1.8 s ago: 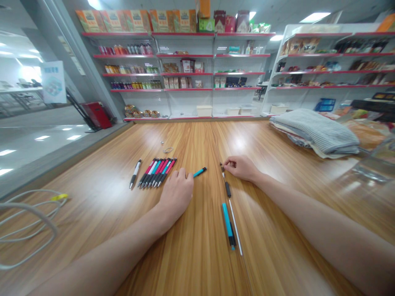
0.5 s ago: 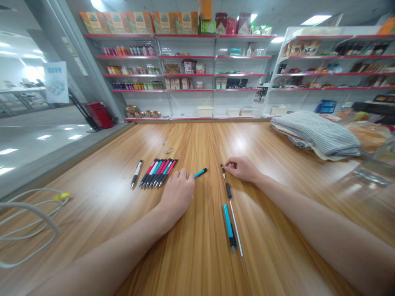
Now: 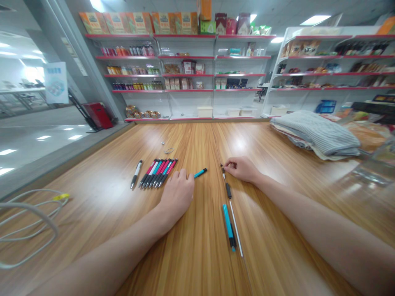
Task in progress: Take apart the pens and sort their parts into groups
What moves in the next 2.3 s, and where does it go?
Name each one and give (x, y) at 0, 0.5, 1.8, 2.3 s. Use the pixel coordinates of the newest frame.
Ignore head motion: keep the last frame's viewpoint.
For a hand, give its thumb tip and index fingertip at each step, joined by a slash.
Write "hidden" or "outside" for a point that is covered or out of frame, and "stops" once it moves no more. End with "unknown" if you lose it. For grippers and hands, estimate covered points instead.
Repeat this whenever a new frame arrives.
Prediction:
teal pen with black grip: (196, 176) (196, 176) (191, 166) (194, 171)
left hand: (184, 186)/(190, 183) (184, 186)/(190, 183) (198, 174)/(194, 167) (201, 175)/(191, 170)
right hand: (226, 168)/(227, 169) (227, 168)/(227, 169) (224, 171)/(219, 164) (216, 178)/(217, 178)

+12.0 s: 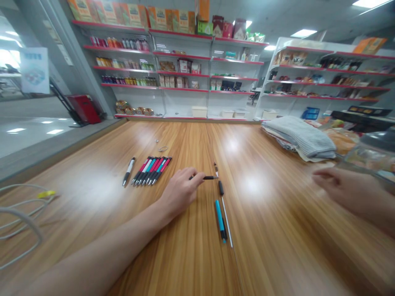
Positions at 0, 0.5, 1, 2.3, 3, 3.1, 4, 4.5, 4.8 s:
teal pen with black grip: (197, 178) (201, 185) (201, 182) (204, 185) (202, 185) (202, 185) (192, 182) stops
left hand: (202, 182)/(205, 178) (205, 189)/(206, 189) (203, 186)/(205, 185) (207, 186)/(203, 190) (206, 188)/(206, 188) (200, 187)/(203, 190) (192, 185)/(202, 181) stops
right hand: (298, 182)/(298, 178) (212, 183)/(217, 186) (214, 181)/(221, 189) (214, 183)/(222, 191) (214, 184)/(220, 190) (214, 183)/(220, 190) (222, 161)/(221, 163) (225, 161)/(222, 162) (223, 163)/(219, 164)

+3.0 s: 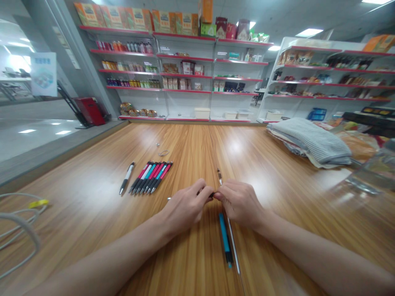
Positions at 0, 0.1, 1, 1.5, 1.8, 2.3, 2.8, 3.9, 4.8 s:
teal pen with black grip: (206, 196) (205, 195) (194, 191) stops
left hand: (209, 199)/(210, 199) (202, 198)/(207, 200) (194, 194)/(205, 189) stops
right hand: (218, 195)/(225, 201) (218, 194)/(225, 201) (227, 167)/(226, 169) (230, 168)/(227, 167) (228, 170)/(224, 170) (225, 170)/(221, 170) (225, 171)/(220, 166) stops

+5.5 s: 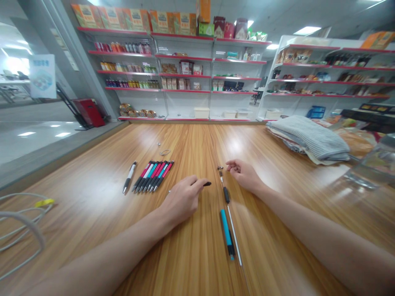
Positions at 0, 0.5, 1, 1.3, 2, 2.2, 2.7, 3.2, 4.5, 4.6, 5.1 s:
teal pen with black grip: (199, 186) (200, 186) (206, 163) (207, 163) (209, 164) (209, 164) (209, 163) (209, 163) (196, 179) stops
left hand: (200, 189)/(209, 183) (202, 190)/(209, 185) (217, 168)/(213, 166) (219, 168)/(214, 166) (217, 166)/(214, 167) (216, 167)/(214, 167) (215, 166)/(215, 166) (215, 166)/(215, 167) (199, 181)/(202, 181) stops
right hand: (231, 169)/(227, 164) (229, 173)/(225, 161) (225, 168)/(222, 159) (225, 167)/(221, 160) (223, 168)/(221, 160) (223, 168)/(220, 160) (228, 168)/(221, 160) (228, 168)/(221, 160) (227, 168)/(223, 169) stops

